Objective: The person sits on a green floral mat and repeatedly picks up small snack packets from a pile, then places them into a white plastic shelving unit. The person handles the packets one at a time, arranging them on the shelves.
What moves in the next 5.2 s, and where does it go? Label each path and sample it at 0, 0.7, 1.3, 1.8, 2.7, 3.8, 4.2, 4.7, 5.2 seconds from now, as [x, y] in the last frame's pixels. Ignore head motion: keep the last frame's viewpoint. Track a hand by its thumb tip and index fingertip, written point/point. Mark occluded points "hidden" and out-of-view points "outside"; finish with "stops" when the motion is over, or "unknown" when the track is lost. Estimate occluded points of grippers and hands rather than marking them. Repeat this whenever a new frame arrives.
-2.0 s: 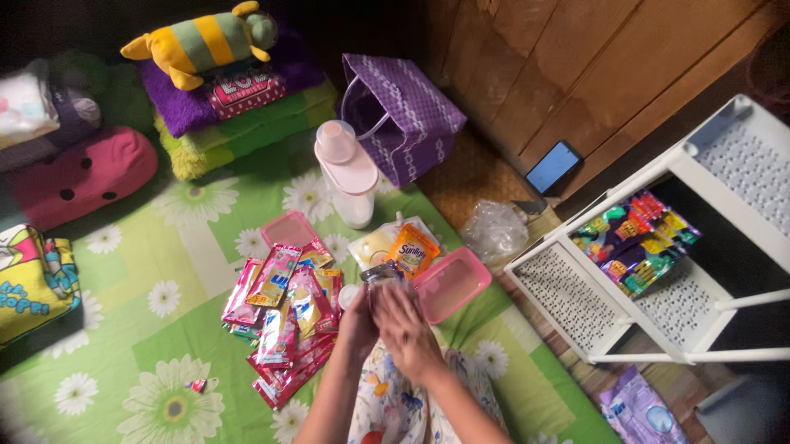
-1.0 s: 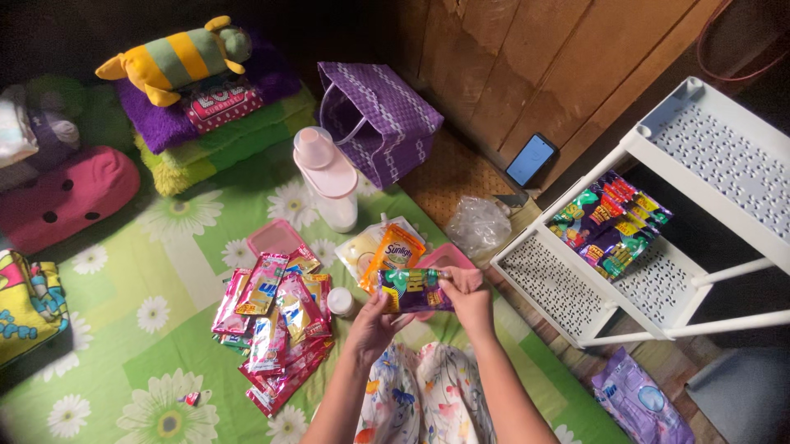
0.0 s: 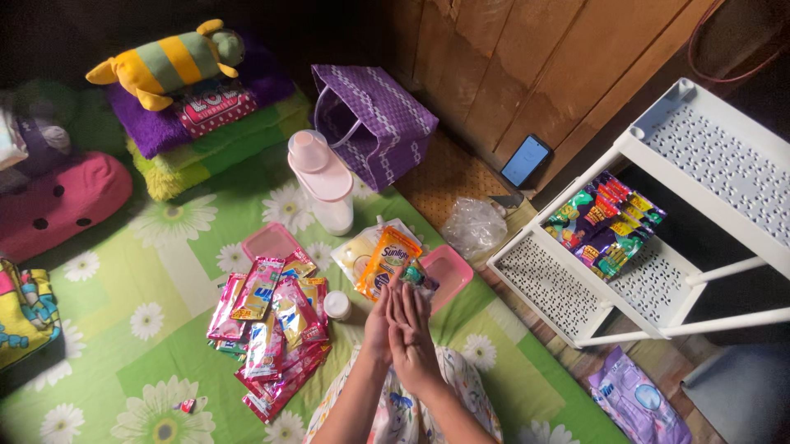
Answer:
green and purple sachet: [416, 281] [405, 317] [428, 317] [551, 290] [625, 253] stops
small pink cloth: [432, 277] [436, 277] hidden hidden [591, 282] [600, 316] [597, 317] [604, 316] [610, 309]
left hand: [383, 287]/[403, 268] [390, 296]/[416, 280] [400, 298]/[427, 297] [534, 295]/[517, 253] [512, 290]/[502, 253] [498, 289]/[491, 256] [498, 288]/[491, 256] [492, 288]/[485, 256] [488, 291]/[481, 262]
right hand: [395, 321]/[393, 293] [418, 299]/[421, 271] [450, 289]/[448, 274] [528, 305]/[528, 307] [595, 264]/[612, 269] [601, 298]/[611, 294] [594, 298]/[604, 292] [598, 302]/[610, 300] [598, 286]/[613, 284]

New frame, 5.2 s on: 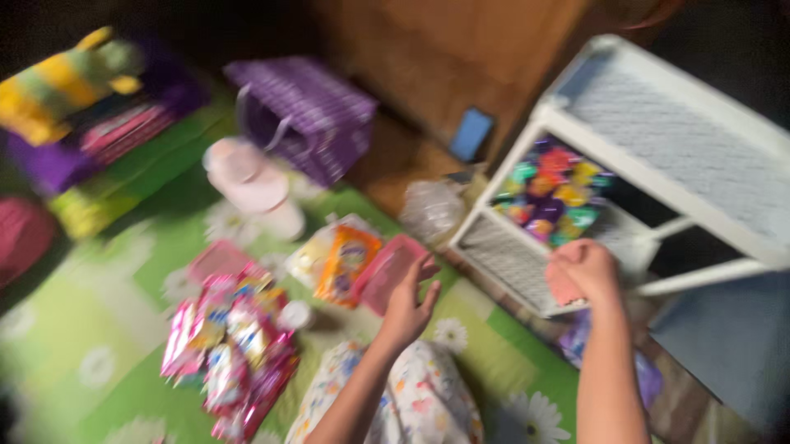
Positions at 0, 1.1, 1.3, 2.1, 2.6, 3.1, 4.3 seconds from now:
small pink cloth: [565, 277] [333, 321] [341, 320] [352, 316] [400, 288] hidden hidden
pink and gold Win sachet: [251, 328] [256, 332] [261, 336] [337, 304] [397, 349] [423, 356] [405, 312]
left hand: [437, 285]/[428, 256] [284, 347]/[245, 344] [284, 352]/[247, 349] [357, 354]/[341, 310] [404, 367]/[398, 313] [430, 377]/[427, 318] [365, 313]/[403, 300]
right hand: [551, 257]/[565, 253] [337, 318]/[337, 307] [343, 318]/[346, 311] [333, 340]/[323, 311] [411, 323]/[395, 282] [451, 316]/[422, 278] [398, 391]/[398, 340]

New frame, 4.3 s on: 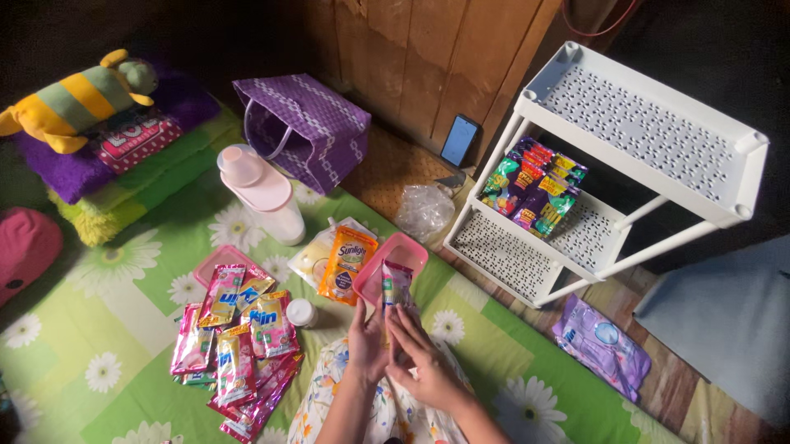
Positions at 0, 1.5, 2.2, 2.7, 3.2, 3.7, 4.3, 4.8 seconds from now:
pink and gold Win sachet: [396, 292] [402, 327] [423, 294] [438, 287] [493, 304] [581, 215] [580, 230] [580, 227]
left hand: [359, 300]/[395, 286] [392, 313]/[413, 299] [404, 307]/[422, 287] [436, 331]/[440, 301] [474, 336]/[502, 309] [476, 326]/[489, 295] [456, 313]/[462, 282] [453, 314]/[459, 284]
right hand: [391, 367]/[390, 319] [416, 297]/[423, 266] [421, 307]/[429, 274] [451, 287]/[438, 273] [511, 308]/[505, 316] [588, 219]/[591, 210] [594, 201]/[605, 194] [592, 220]/[617, 211]

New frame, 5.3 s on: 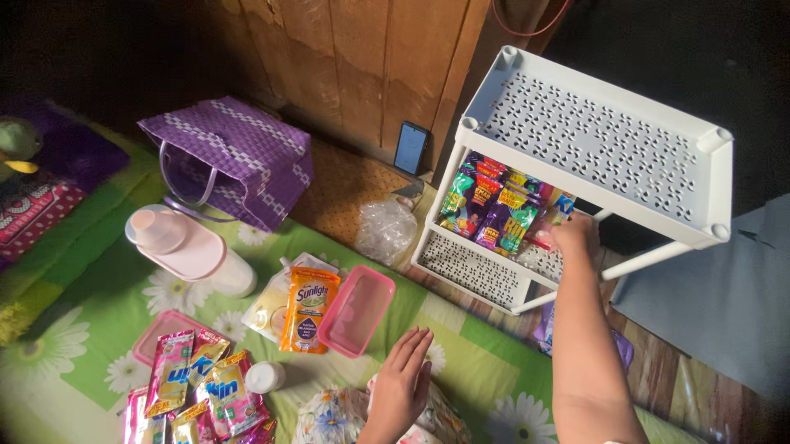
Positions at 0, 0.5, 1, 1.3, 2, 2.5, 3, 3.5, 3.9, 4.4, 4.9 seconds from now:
small pink cloth: hidden [552, 236] [549, 235] [553, 240] [391, 312] [334, 356] [313, 363] [315, 370] [343, 391] [336, 359] [340, 372]
pink and gold Win sachet: [231, 393] [231, 393] [231, 393] [231, 393] [231, 393] [234, 387] [228, 393] [294, 373] [329, 399] [324, 376] [319, 353]
left hand: [427, 366]/[429, 334] [424, 365]/[426, 334] [422, 368]/[425, 338] [422, 369]/[426, 340] [304, 383]/[293, 358] [250, 397]/[223, 387] [245, 409]/[244, 395] [322, 398]/[295, 352] [357, 406]/[350, 366] [332, 382]/[342, 350] [291, 366]/[330, 340]
right hand: [552, 227]/[561, 222] [555, 228]/[565, 219] [556, 227]/[561, 226] [555, 226]/[569, 229] [399, 316]/[397, 307] [345, 337]/[330, 339] [315, 355]/[316, 351] [305, 411]/[277, 386] [321, 407]/[301, 371] [329, 414]/[309, 369] [320, 429]/[307, 389]

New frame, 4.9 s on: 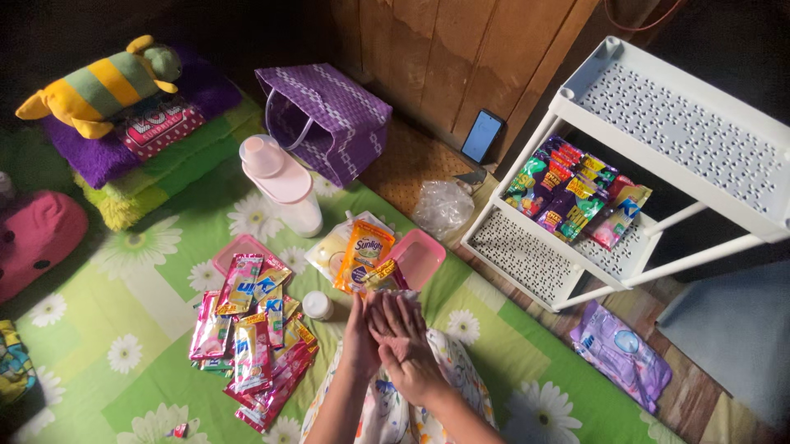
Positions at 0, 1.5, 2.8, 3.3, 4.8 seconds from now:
small pink cloth: [400, 303] [401, 328] [428, 295] [428, 295] [593, 265]
pink and gold Win sachet: [384, 285] [383, 298] [414, 343] [411, 336] [608, 221]
left hand: [353, 297]/[386, 285] [353, 294]/[385, 285] [398, 317]/[416, 309] [398, 310]/[416, 300] [486, 289]/[478, 253]
right hand: [379, 342]/[368, 313] [391, 369]/[379, 341] [420, 316]/[406, 290] [419, 312]/[402, 291] [618, 219]/[614, 223]

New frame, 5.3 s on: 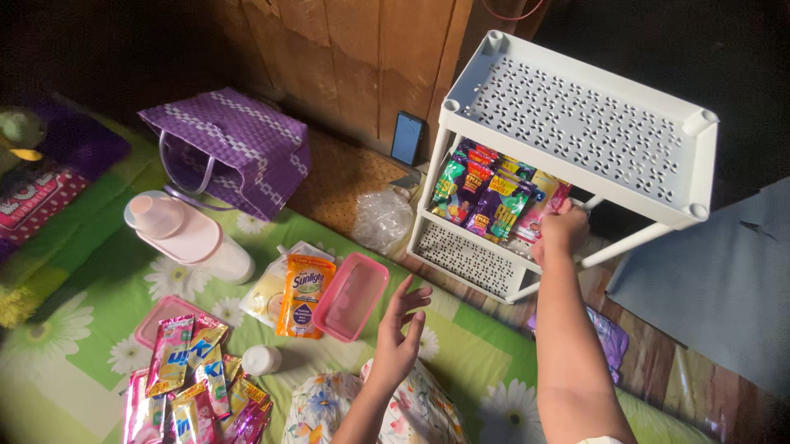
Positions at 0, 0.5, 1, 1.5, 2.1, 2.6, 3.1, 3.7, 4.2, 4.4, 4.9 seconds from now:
small pink cloth: [541, 248] [543, 248] [400, 294] [323, 350] [308, 357] [326, 324] hidden hidden hidden hidden hidden
pink and gold Win sachet: [194, 416] [194, 416] [194, 416] [197, 418] [222, 406] [312, 373] [367, 373] [350, 331] [335, 321] [328, 301] [300, 222]
left hand: [423, 313]/[411, 279] [417, 317]/[407, 283] [338, 339]/[328, 318] [219, 423]/[187, 427] [240, 406]/[221, 396] [350, 373]/[329, 328] [369, 348]/[375, 315] [337, 323]/[369, 312] [333, 334]/[356, 314] [314, 310]/[347, 297] [296, 249]/[313, 230]
right hand: [550, 208]/[559, 215] [562, 215]/[591, 203] [407, 301]/[408, 298] [329, 350]/[327, 342] [306, 361]/[307, 358] [303, 340]/[295, 309] [367, 337]/[357, 302] [355, 394]/[349, 354] [347, 350]/[343, 315] [338, 366]/[333, 329] [308, 277]/[302, 250]

